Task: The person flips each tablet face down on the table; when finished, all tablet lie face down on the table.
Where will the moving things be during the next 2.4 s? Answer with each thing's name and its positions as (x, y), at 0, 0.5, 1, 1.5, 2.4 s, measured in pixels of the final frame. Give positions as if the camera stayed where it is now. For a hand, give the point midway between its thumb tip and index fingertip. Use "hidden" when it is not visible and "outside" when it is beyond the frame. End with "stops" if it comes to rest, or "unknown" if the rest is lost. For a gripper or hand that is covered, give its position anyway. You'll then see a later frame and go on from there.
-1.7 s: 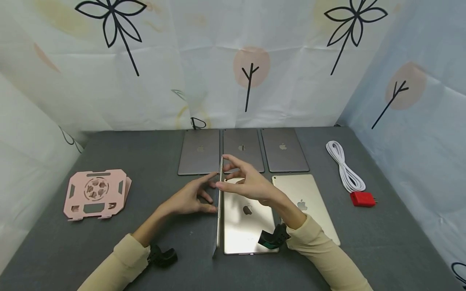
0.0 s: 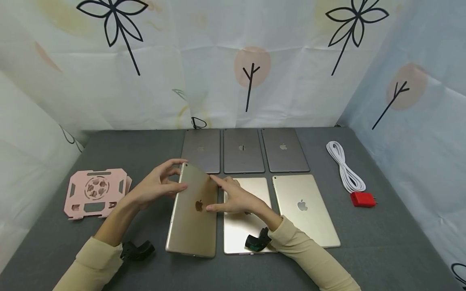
left hand: (185, 174) (178, 182) (178, 188) stops

